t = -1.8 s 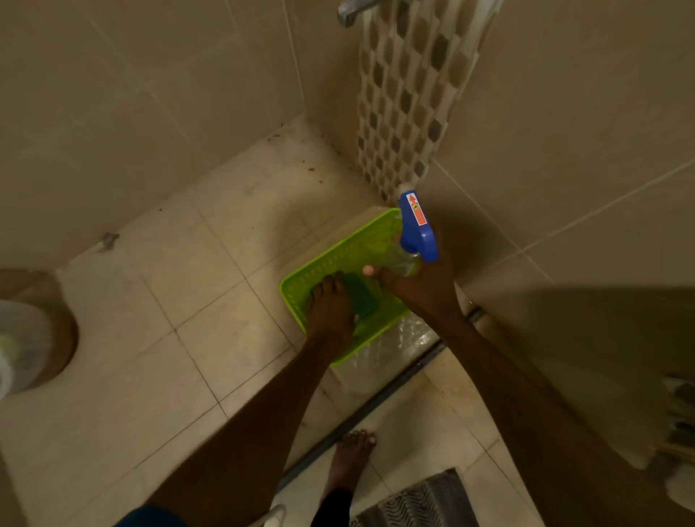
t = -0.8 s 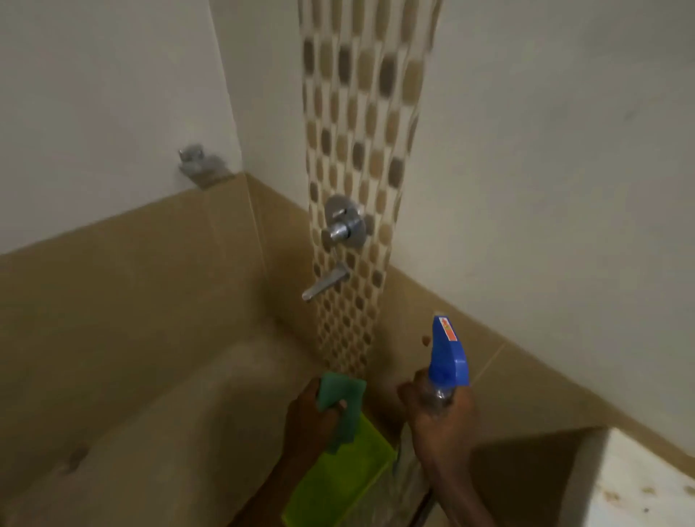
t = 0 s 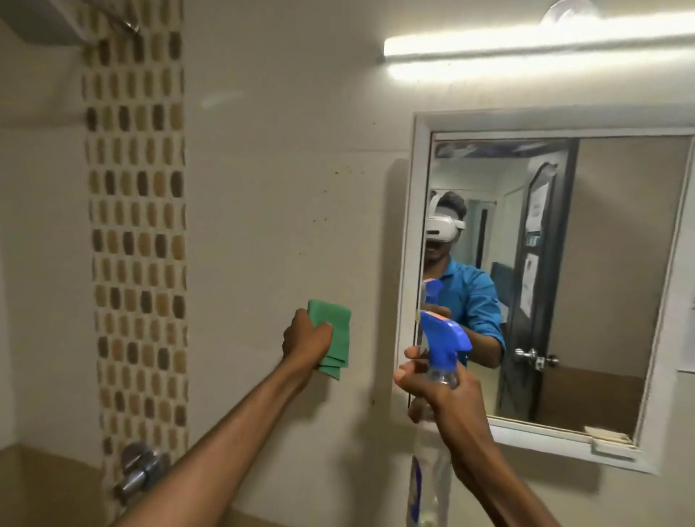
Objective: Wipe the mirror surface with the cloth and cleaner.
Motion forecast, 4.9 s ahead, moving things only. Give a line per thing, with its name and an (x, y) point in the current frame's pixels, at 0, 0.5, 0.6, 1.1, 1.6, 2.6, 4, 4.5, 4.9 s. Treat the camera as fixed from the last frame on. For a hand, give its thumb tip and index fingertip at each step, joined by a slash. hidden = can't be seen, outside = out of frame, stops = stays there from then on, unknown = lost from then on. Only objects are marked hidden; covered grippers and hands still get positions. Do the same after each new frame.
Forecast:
green cloth: (333, 335) (361, 171) (378, 135) (413, 90) (427, 108) (416, 141) (408, 245) (403, 287) (401, 325)
clear spray bottle with blue nozzle: (435, 432) (494, 311) (492, 288) (469, 249) (469, 243) (455, 281) (449, 399) (443, 444) (443, 482)
left hand: (324, 327)/(317, 323) (362, 178)/(357, 178) (373, 144)/(363, 137) (402, 100)/(392, 87) (426, 114)/(423, 91) (424, 164)/(434, 135) (409, 273)/(428, 240) (408, 318)/(424, 282) (393, 361)/(417, 319)
right hand: (392, 382)/(404, 360) (448, 234)/(455, 230) (450, 214)/(460, 213) (433, 186)/(437, 188) (436, 193)/(445, 187) (427, 227)/(432, 220) (419, 336)/(424, 334) (411, 380)/(417, 372) (410, 423)/(416, 414)

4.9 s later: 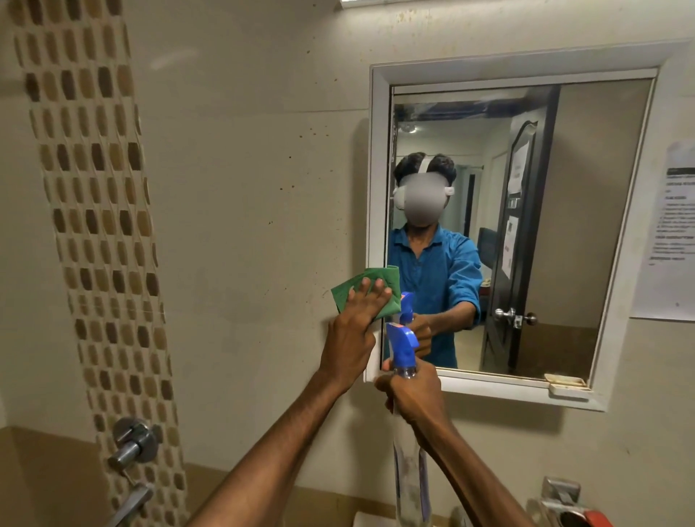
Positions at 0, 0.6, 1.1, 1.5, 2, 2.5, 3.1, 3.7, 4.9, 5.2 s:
green cloth: (368, 289) (369, 344) (374, 375) (297, 267) (364, 52) (375, 76) (467, 64) (562, 64) (687, 71) (669, 99)
clear spray bottle with blue nozzle: (408, 432) (407, 468) (420, 483) (455, 353) (463, 194) (473, 177) (581, 185) outside outside outside
left hand: (361, 324)/(383, 282) (362, 378)/(377, 337) (374, 410)/(384, 371) (301, 266)/(314, 272) (373, 53)/(368, 64) (403, 78)/(384, 55) (506, 78)/(485, 47) (609, 81)/(593, 25) (670, 107)/outside (660, 137)/outside
right hand: (378, 381)/(384, 372) (379, 432)/(385, 421) (391, 459)/(397, 435) (408, 304)/(416, 298) (413, 134)/(421, 132) (433, 116)/(436, 117) (544, 124)/(535, 127) (655, 125)/(648, 124) (686, 181)/(683, 175) (680, 216)/(681, 205)

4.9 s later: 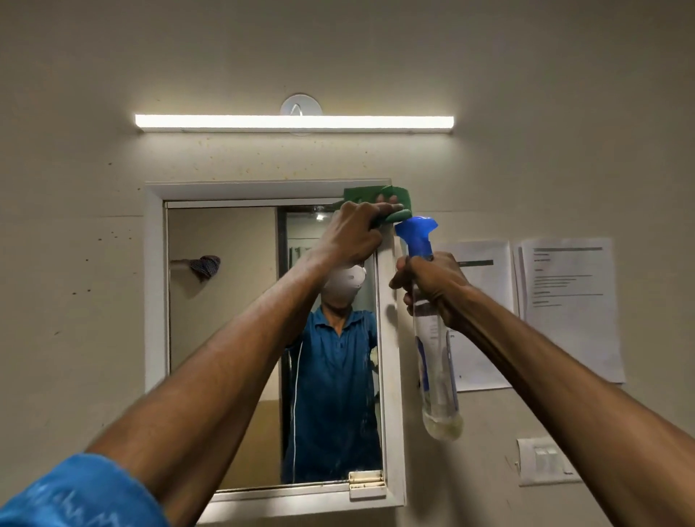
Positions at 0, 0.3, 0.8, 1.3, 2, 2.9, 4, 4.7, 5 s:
green cloth: (378, 201) (376, 219) (377, 255) (377, 285) (379, 354) (383, 434) (365, 495) outside (133, 512)
clear spray bottle with blue nozzle: (430, 331) (434, 361) (431, 402) (438, 445) outside outside outside outside outside
left hand: (373, 225)/(398, 201) (377, 247)/(401, 221) (374, 285)/(400, 255) (373, 317)/(399, 284) (378, 389)/(403, 351) (382, 477)/(409, 434) outside/(367, 526) outside/(82, 526) outside/(136, 503)
right hand: (396, 281)/(398, 275) (399, 309)/(398, 300) (396, 344)/(395, 334) (399, 383)/(401, 374) (399, 469)/(403, 458) outside outside outside outside

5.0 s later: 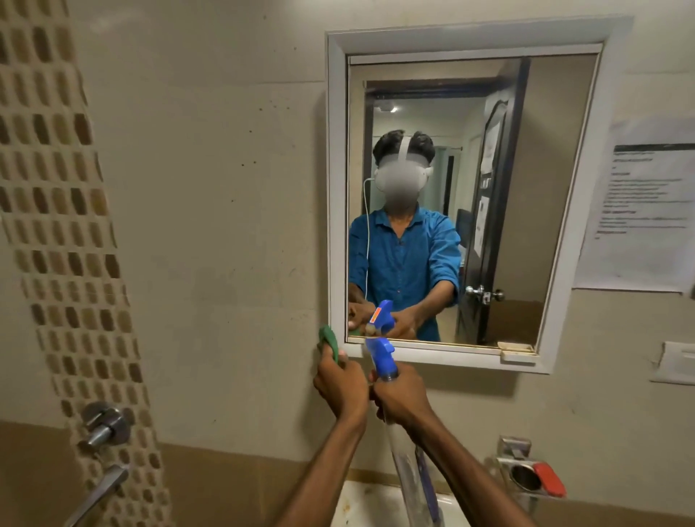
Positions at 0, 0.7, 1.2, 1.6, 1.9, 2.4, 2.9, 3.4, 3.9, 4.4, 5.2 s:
green cloth: (329, 341) (377, 335) (420, 339) (454, 343) (481, 343) (500, 347) (333, 112) (337, 86) (354, 80) (419, 79) (533, 68)
clear spray bottle with blue nozzle: (403, 440) (474, 453) (524, 454) (544, 460) (562, 461) (580, 453) (518, 282) (445, 183) (462, 184) (541, 190) (643, 188)
left hand: (338, 355)/(328, 336) (405, 356)/(388, 329) (450, 360)/(431, 333) (481, 368)/(466, 342) (506, 372)/(489, 335) (501, 362)/(512, 354) (346, 125)/(337, 119) (360, 91)/(356, 72) (388, 89)/(370, 52) (459, 92)/(439, 52) (577, 95)/(566, 44)
right hand: (369, 389)/(371, 387) (440, 403)/(440, 396) (486, 408)/(489, 396) (509, 402)/(515, 402) (534, 412)/(535, 408) (535, 403)/(543, 385) (465, 209)/(467, 201) (409, 121)/(408, 114) (428, 127)/(426, 122) (506, 128)/(495, 123) (616, 125)/(607, 119)

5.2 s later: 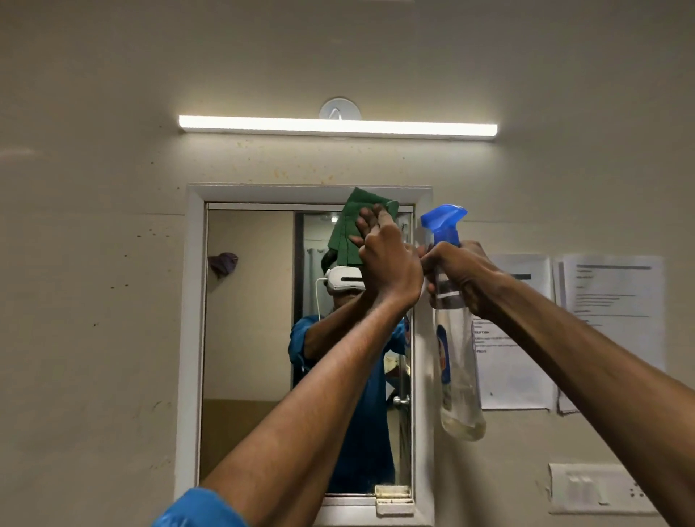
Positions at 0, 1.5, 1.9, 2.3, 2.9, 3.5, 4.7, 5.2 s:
green cloth: (358, 221) (391, 271) (391, 299) (391, 333) (392, 416) (391, 479) (351, 226) (355, 249)
clear spray bottle with blue nozzle: (454, 325) (451, 438) (448, 479) outside outside outside (391, 391) (394, 398)
left hand: (397, 243)/(379, 205) (387, 306)/(416, 273) (392, 337)/(416, 301) (394, 371)/(415, 333) (395, 458)/(419, 416) outside/(421, 481) (341, 259)/(373, 226) (348, 282)/(376, 250)
right hand: (423, 270)/(418, 264) (417, 371)/(413, 362) (414, 406)/(412, 399) (415, 459)/(414, 451) outside outside (366, 329)/(361, 320) (372, 335)/(367, 330)

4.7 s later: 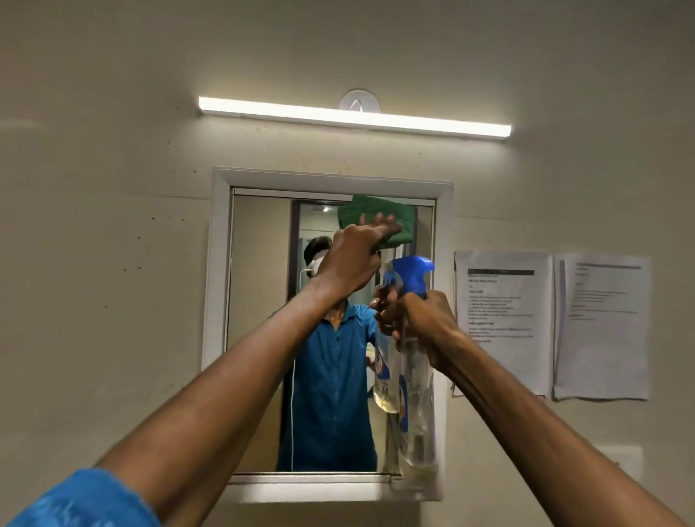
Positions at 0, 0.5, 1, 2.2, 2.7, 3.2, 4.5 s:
green cloth: (379, 217) (382, 239) (382, 269) (385, 357) (384, 403) (383, 460) (346, 231)
clear spray bottle with blue nozzle: (416, 375) (419, 381) (424, 429) outside outside outside (375, 396)
left hand: (367, 249)/(399, 218) (375, 271)/(402, 241) (378, 305)/(403, 274) (388, 390)/(405, 358) (383, 442)/(405, 403) (379, 507)/(407, 460) (334, 260)/(364, 231)
right hand: (392, 316)/(386, 308) (397, 322)/(391, 317) (397, 355)/(392, 353) (395, 462)/(395, 460) (405, 519)/(406, 503) outside/(416, 525) (354, 331)/(351, 329)

